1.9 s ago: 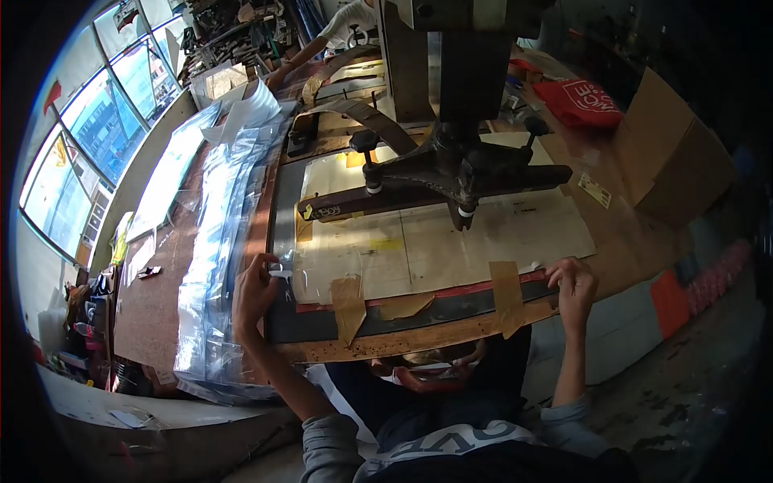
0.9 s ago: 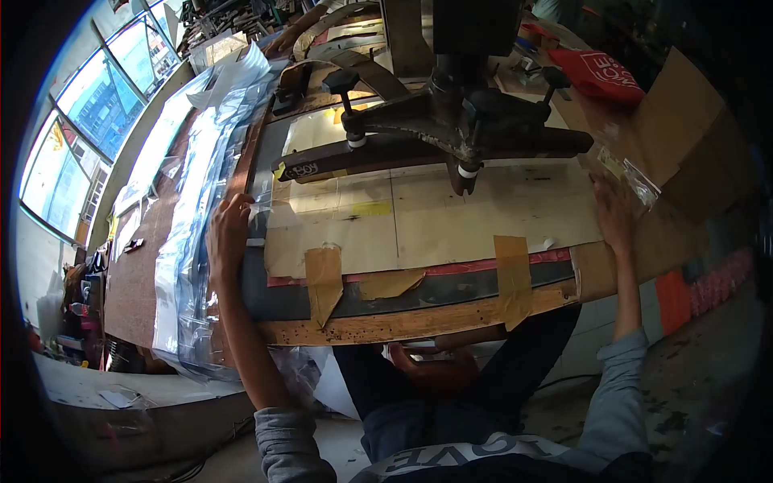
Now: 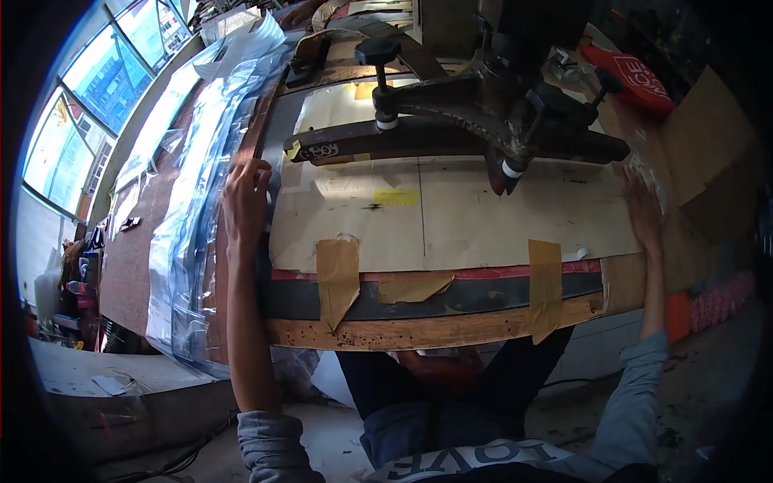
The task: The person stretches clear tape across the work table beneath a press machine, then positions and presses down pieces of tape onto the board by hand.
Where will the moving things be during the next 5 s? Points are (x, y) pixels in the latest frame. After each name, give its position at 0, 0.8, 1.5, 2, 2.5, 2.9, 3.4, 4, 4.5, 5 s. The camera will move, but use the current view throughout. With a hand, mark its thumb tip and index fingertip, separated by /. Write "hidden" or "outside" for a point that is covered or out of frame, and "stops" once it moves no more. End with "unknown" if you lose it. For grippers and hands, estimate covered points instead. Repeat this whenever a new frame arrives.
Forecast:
left hand: (263, 174)/(262, 168) (265, 172)/(263, 168) (267, 174)/(265, 169) (263, 171)/(260, 171) (260, 169)/(255, 166) (246, 161)/(243, 159) (468, 303)/(472, 270) (445, 296)/(451, 282) (445, 293)/(448, 278) unknown

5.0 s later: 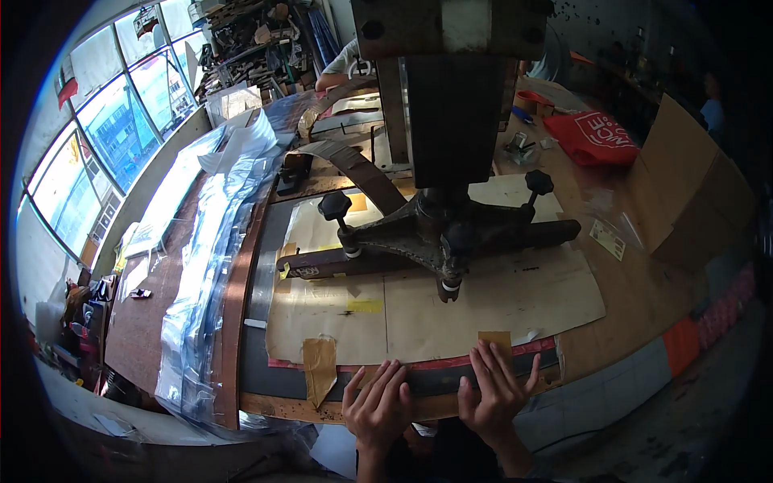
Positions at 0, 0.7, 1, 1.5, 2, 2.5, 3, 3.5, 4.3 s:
long clear plastic sheet: (417, 279) (417, 279) (417, 279) (417, 279) (417, 279) (417, 279) (422, 277) (418, 283) (429, 366)

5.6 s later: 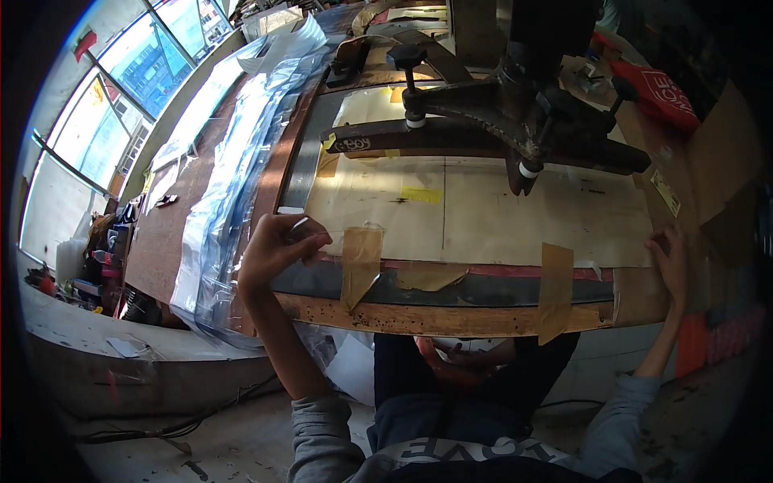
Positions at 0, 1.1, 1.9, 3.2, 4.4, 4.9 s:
long clear plastic sheet: (471, 266) (452, 271) (436, 252) (488, 235) (602, 45) (606, 55)
left hand: (325, 239)/(324, 238) (333, 252)/(327, 252) (340, 242)/(330, 234) (311, 224)/(283, 180) (215, 77)/(226, 73) (209, 93)/(217, 97)
right hand: (649, 245)/(656, 235) (432, 295)/(419, 265) (464, 290)/(470, 273) (597, 286)/(581, 248) unknown

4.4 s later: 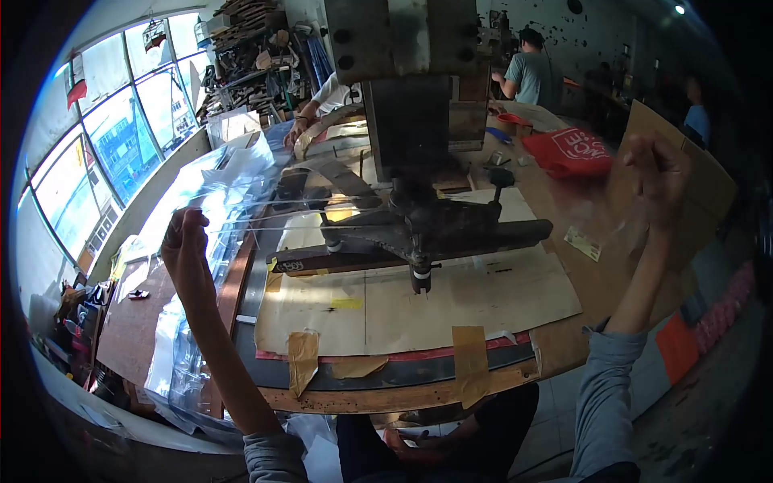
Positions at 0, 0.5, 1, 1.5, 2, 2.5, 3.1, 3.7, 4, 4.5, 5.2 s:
long clear plastic sheet: (411, 184) (418, 187) (385, 189) (366, 202) (369, 213) (370, 225) (366, 230) (366, 229) (356, 228) (374, 234) (375, 239)
left hand: (190, 213)/(197, 209) (185, 221)/(191, 224) (188, 229)/(195, 228) (198, 239)/(206, 239) (204, 242)/(211, 247) (213, 238)/(218, 247) (211, 241)/(214, 253) (207, 240)/(210, 253) (198, 238)/(204, 245) (199, 242)/(204, 245) (177, 250)/(185, 256)
right hand: (624, 135)/(629, 162) (617, 121)/(627, 129) (594, 103)/(603, 120) (586, 113)/(592, 127) (588, 128)/(594, 142) (592, 143)/(595, 153) (593, 147)/(596, 159) (595, 146)/(599, 161) (584, 141)/(588, 158) (578, 161)/(579, 174) (572, 169)/(570, 192)

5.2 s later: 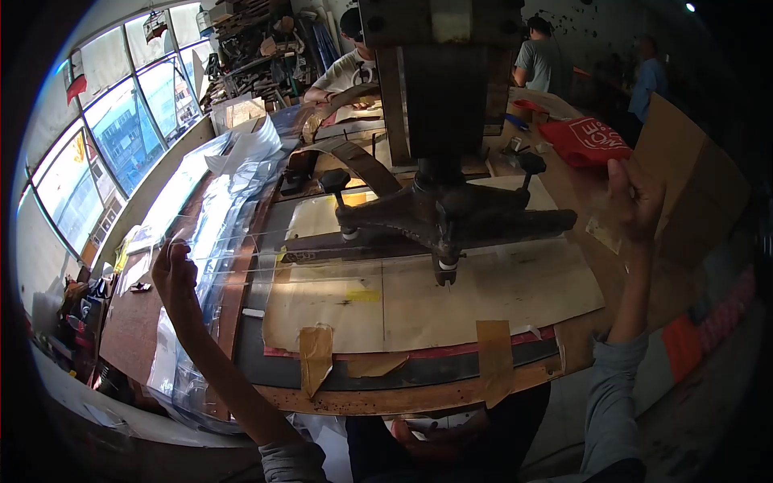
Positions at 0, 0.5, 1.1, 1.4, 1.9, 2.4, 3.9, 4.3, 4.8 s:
long clear plastic sheet: (405, 227) (405, 222) (394, 222) (382, 224) (392, 226) (402, 236) (403, 307) (414, 316) (409, 306)
left hand: (176, 241)/(186, 247) (179, 239)/(188, 254) (186, 239)/(193, 247) (193, 236)/(198, 241) (190, 232)/(199, 242) (195, 231)/(199, 244) (159, 302)/(137, 280) (370, 401)/(365, 352) (372, 363)/(362, 321)
right hand: (612, 158)/(608, 183) (607, 162)/(609, 186) (600, 156)/(601, 180) (595, 155)/(600, 179) (595, 157)/(598, 180) (563, 188)/(579, 207) (568, 265)/(573, 259) (573, 297)/(584, 272) (573, 282)/(580, 274)

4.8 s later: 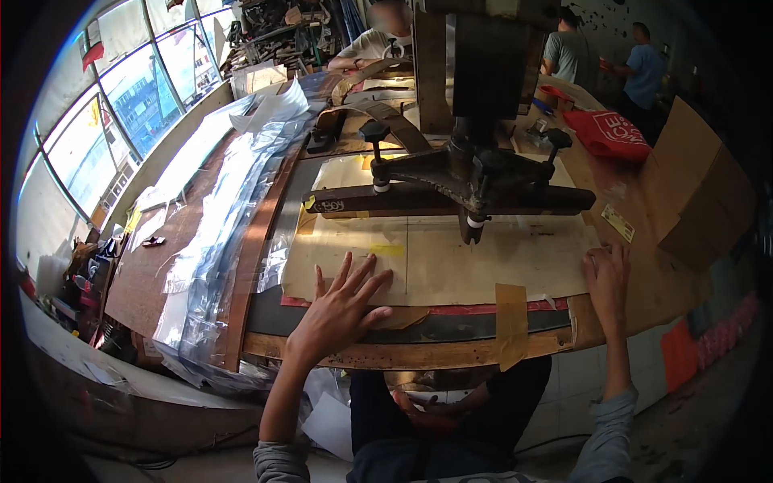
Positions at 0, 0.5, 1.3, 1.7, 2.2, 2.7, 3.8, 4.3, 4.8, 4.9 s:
left hand: (394, 315)/(386, 274) (379, 294)/(365, 267) unknown
right hand: (589, 259)/(595, 252) (574, 280)/(579, 263) (514, 274)/(522, 228) (505, 286)/(522, 243) (502, 293)/(514, 251) (501, 292)/(513, 251) (500, 293)/(511, 251) (499, 293)/(510, 253) stops

